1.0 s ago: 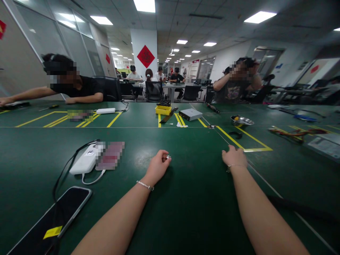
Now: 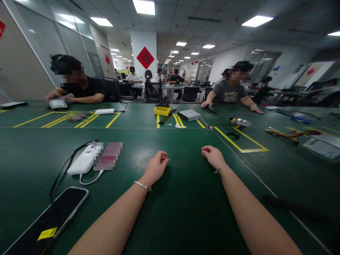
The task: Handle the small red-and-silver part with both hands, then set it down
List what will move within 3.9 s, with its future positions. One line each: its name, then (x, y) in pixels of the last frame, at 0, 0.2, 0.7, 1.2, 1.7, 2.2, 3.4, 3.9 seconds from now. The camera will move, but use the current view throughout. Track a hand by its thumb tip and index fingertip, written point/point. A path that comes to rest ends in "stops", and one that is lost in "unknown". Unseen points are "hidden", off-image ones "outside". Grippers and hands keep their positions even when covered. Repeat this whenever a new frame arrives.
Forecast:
small silver metal part: (167, 158) (167, 158) (170, 159) (171, 159) (171, 157) (166, 154) (170, 159) (190, 149)
small red cap: (203, 149) (197, 151) (176, 158) (175, 156) (173, 155) (168, 153) (170, 156) (189, 145)
right hand: (203, 152)/(201, 151) (182, 154)/(182, 153) (178, 157)/(178, 156) (176, 157)/(175, 155) (175, 155)/(174, 154) (175, 153)/(168, 153) (172, 157)/(171, 155) (192, 147)/(189, 146)

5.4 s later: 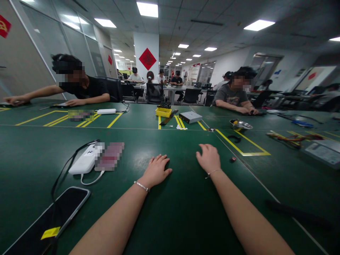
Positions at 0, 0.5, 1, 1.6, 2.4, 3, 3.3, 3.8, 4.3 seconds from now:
small silver metal part: (233, 160) hidden hidden hidden (168, 160) (170, 159) stops
small red cap: (234, 158) (234, 158) (234, 158) (234, 158) (205, 159) (179, 159) (177, 159) stops
left hand: (171, 170)/(171, 159) (171, 170)/(171, 160) (171, 170)/(171, 160) (173, 168)/(174, 163) (169, 163)/(171, 156) (172, 163)/(172, 158) (171, 163)/(173, 157) stops
right hand: (198, 153)/(200, 146) (231, 158)/(233, 158) (228, 154)/(226, 155) (173, 163)/(174, 162) unknown

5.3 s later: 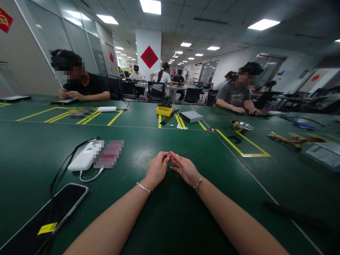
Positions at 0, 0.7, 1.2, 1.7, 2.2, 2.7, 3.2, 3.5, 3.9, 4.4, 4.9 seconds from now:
small silver metal part: (168, 156) (181, 155) (197, 157) (214, 159) (232, 161) hidden hidden hidden hidden hidden (169, 159)
small red cap: (171, 154) (182, 152) (198, 154) (214, 157) (230, 159) (230, 159) (230, 159) (230, 159) (230, 159) (230, 159) (216, 156)
left hand: (168, 159)/(170, 155) (173, 163)/(172, 155) (165, 163)/(165, 159) (165, 164)/(165, 161) (166, 164)/(167, 157) (166, 165)/(167, 158) (166, 166)/(166, 158) (166, 165)/(166, 158) (168, 163)/(169, 157) (172, 165)/(173, 162) (168, 161)/(171, 156)
right hand: (176, 155)/(170, 154) (182, 152)/(181, 150) (233, 158)/(231, 159) (232, 154)/(232, 153) (168, 171)/(164, 160) (227, 155)/(237, 156) (231, 160)/(228, 159) (230, 158)/(228, 159) (199, 154)/(197, 153) (174, 159)/(173, 158) (222, 157)/(223, 155)

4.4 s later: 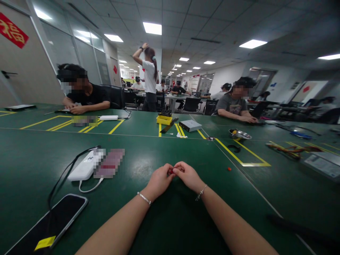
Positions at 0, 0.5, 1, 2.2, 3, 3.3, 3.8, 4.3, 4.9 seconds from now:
small red cap: (229, 169) (216, 166) (207, 164) (179, 169) stops
left hand: (173, 175)/(175, 171) (169, 170)/(172, 165) (170, 171)/(171, 168) (172, 172)/(173, 170) (172, 170)/(173, 171) (169, 165)/(172, 170) (170, 167)/(171, 174) (171, 172)/(170, 169) (170, 165)/(172, 172)
right hand: (175, 169)/(174, 168) (223, 167)/(224, 165) (207, 166)/(205, 165) (181, 169)/(180, 167) (179, 167)/(179, 167) (180, 166)/(179, 167) (179, 168)/(178, 166) (178, 167)/(178, 168) (179, 165)/(177, 168)

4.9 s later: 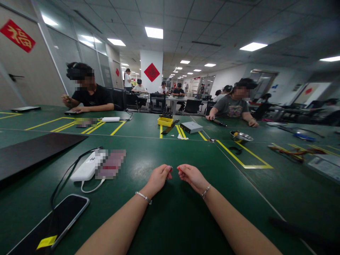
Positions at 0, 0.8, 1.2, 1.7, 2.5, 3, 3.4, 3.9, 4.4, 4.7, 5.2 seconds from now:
small silver metal part: (171, 169) (172, 171) (172, 170) (172, 171) (172, 172) (171, 171) (169, 171) (168, 171) (170, 171) (182, 167) hidden
small red cap: (180, 171) (178, 170) (179, 171) (177, 171) (175, 172) (173, 168) (171, 169) (170, 170) (172, 169) (184, 164) hidden
left hand: (170, 166)/(172, 173) (172, 174)/(172, 171) (172, 171)/(171, 171) (172, 172)/(172, 171) (171, 174)/(171, 172) (169, 173)/(169, 172) (168, 172)/(167, 172) (168, 171)/(167, 172) (169, 172)/(168, 171) (172, 175)/(171, 167) (168, 175)/(167, 169)
right hand: (180, 167)/(178, 169) (179, 170)/(178, 168) (179, 167)/(178, 171) (178, 171)/(178, 169) (176, 170)/(176, 168) (175, 167)/(171, 168) (173, 168)/(169, 169) (172, 169)/(168, 169) (172, 171)/(169, 169) (184, 164)/(182, 162) (232, 167)/(230, 168)

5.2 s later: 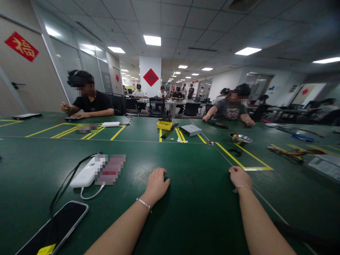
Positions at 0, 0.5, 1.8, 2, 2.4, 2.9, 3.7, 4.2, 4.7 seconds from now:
small red cap: hidden hidden hidden hidden hidden (230, 173) (203, 172) (186, 171) (178, 173)
left hand: (168, 179)/(167, 173) (168, 180)/(168, 174) (169, 182)/(170, 174) (169, 182)/(170, 174) (169, 182)/(170, 174) (174, 183)/(175, 174) (171, 178)/(172, 176) (171, 178)/(174, 175) (174, 179)/(175, 177)
right hand: (232, 170)/(230, 170) (231, 167)/(228, 167) (228, 170)/(229, 171) (229, 170)/(228, 172) (228, 168)/(226, 169) (172, 178)/(172, 176) (228, 174)/(224, 173) (186, 171)/(185, 169) (180, 174)/(179, 172)

